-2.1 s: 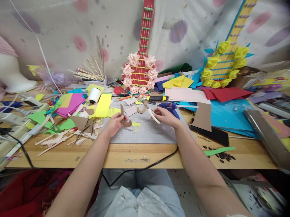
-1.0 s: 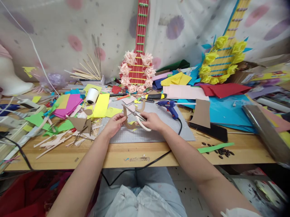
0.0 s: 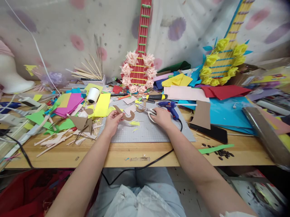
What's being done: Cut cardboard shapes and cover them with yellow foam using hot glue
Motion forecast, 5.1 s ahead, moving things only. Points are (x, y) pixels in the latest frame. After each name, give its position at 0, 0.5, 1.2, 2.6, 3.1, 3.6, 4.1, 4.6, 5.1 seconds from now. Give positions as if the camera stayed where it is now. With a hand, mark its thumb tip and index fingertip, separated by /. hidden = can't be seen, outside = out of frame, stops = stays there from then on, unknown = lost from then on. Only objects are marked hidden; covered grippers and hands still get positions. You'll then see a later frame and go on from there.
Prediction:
white-handled scissors: (149, 112) (151, 111) (150, 111) (155, 112) stops
curved brown cardboard cutout: (126, 118) (120, 117) (125, 121) (135, 121) (134, 120) (135, 120) (136, 119) (136, 119) (140, 113)
small yellow foam piece: (111, 111) (111, 111) (111, 111) (111, 111) (111, 111) (111, 111) (120, 113) (121, 113) (122, 101)
left hand: (124, 114)/(121, 113) (118, 111)/(116, 111) (125, 110)/(122, 110) (114, 107)/(110, 104) (112, 106)/(109, 104) (115, 105)/(114, 106) (117, 114)/(117, 106) (112, 116)/(115, 109) (113, 102)/(113, 97)
right hand: (151, 114)/(153, 113) (152, 114)/(155, 111) (147, 113)/(147, 110) (142, 119)/(141, 118) (142, 119)/(141, 118) (142, 118)/(142, 117) (142, 118)/(142, 117) (143, 116)/(143, 116) (147, 112)/(147, 109)

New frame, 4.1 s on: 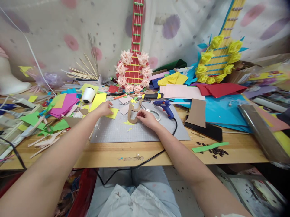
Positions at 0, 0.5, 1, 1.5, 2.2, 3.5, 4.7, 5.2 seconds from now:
curved brown cardboard cutout: (130, 119) (130, 118) (135, 112) (136, 113) (135, 119) (130, 114) (131, 117) (131, 118)
small yellow foam piece: (112, 113) (112, 113) (111, 101) (124, 112) (130, 117) (125, 110) (130, 117) (130, 117)
left hand: (113, 114)/(112, 106) (107, 116)/(110, 109) (107, 102)/(107, 97) (120, 105)/(121, 102) (125, 112)/(129, 111) (127, 112)/(126, 109) (127, 113)/(125, 110) (127, 114)/(125, 110)
right hand: (137, 117)/(137, 117) (137, 116)/(137, 116) (141, 111)/(141, 109) (142, 111)/(141, 110) (134, 118)/(137, 118) (141, 106)/(144, 100) (137, 112)/(141, 113) (138, 114)/(140, 111)

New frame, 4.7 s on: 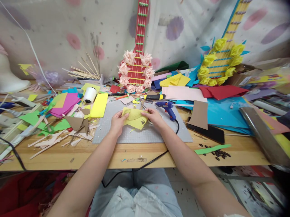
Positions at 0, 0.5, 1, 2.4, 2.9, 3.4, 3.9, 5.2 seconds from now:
curved brown cardboard cutout: (134, 118) (134, 119) (133, 119) (125, 114) (128, 118) (126, 116) (119, 112) (122, 114)
blue hot glue gun: (166, 107) (166, 107) (166, 107) (166, 107) (166, 107) (166, 107) (167, 104) (143, 111)
left hand: (130, 113)/(128, 111) (131, 115)/(128, 111) (130, 115)/(127, 111) (122, 116)/(123, 106) (130, 118)/(131, 118) (130, 116)/(129, 116) (117, 106)/(118, 106) (120, 108)/(122, 107)
right hand: (141, 113)/(144, 114) (142, 115)/(143, 112) (142, 113)/(144, 111) (141, 114)/(139, 112) (141, 114)/(139, 111) (166, 115)/(172, 118) (164, 107)/(167, 107) (141, 115)/(144, 117)

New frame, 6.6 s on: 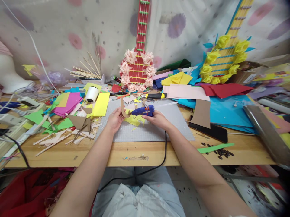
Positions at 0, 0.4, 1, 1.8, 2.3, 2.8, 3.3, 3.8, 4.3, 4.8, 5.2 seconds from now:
blue hot glue gun: (144, 111) (143, 111) (143, 111) (145, 108) (146, 106) (148, 104) (147, 105) (148, 105) (149, 104) (147, 107) (144, 109)
left hand: (122, 107)/(124, 106) (122, 107)/(124, 106) (124, 108)/(127, 108) (127, 110)/(130, 111) stops
right hand: (143, 116)/(144, 117) (142, 116)/(144, 118) (141, 116)/(141, 116) (143, 113)/(142, 110) (143, 110)/(143, 108) (144, 108)/(146, 109) (143, 109)/(144, 108) (144, 108)/(146, 109) (145, 107)/(147, 109) (143, 111)/(144, 110) (142, 114)/(142, 113)

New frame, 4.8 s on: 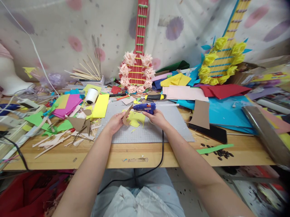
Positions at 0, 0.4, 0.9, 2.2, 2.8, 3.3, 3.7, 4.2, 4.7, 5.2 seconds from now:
curved brown cardboard cutout: (125, 118) (125, 118) (125, 118) (124, 116) (123, 116) stops
blue hot glue gun: (146, 108) (143, 110) (145, 109) (141, 114) (139, 116) (140, 116) (140, 116) (141, 115) (143, 114) (143, 113)
left hand: (127, 111)/(130, 113) (127, 111)/(128, 114) (126, 111)/(129, 112) (126, 111)/(129, 112) (123, 110)/(127, 111) (121, 110)/(125, 110) stops
right hand: (142, 112)/(143, 112) (141, 115)/(142, 114) (142, 114)/(144, 118) (139, 120)/(138, 117) (138, 122)/(138, 119) (139, 122)/(138, 119) (139, 122)/(139, 119) (141, 121)/(141, 119) (141, 119)/(142, 119) (142, 118)/(142, 117)

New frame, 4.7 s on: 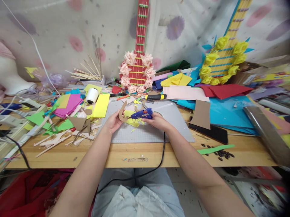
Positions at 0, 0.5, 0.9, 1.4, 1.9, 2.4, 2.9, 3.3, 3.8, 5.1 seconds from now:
curved brown cardboard cutout: (121, 115) (121, 115) (121, 115) (115, 111) (112, 110) (113, 110) (116, 112) (122, 112) (126, 108) (131, 118)
small yellow foam piece: (134, 121) (134, 121) (134, 121) (134, 121) (134, 121) (128, 118) (130, 121) (130, 123) stops
blue hot glue gun: (143, 114) (143, 113) (144, 112) (166, 103) stops
left hand: (120, 110)/(124, 109) (120, 110)/(125, 109) (120, 110)/(125, 109) (112, 107)/(116, 104) (107, 107)/(111, 104) (109, 106)/(112, 104) (112, 107)/(116, 105) (119, 109)/(122, 107) (124, 104)/(123, 106) (129, 117)/(132, 117)
right hand: (141, 119)/(142, 119) (142, 118)/(142, 117) (143, 116)/(144, 118) (162, 105)/(165, 106) (165, 111)/(174, 107) (134, 115)/(136, 111) (135, 119)/(135, 114) (136, 108)/(138, 107) (127, 114)/(129, 107) (145, 111)/(146, 108)

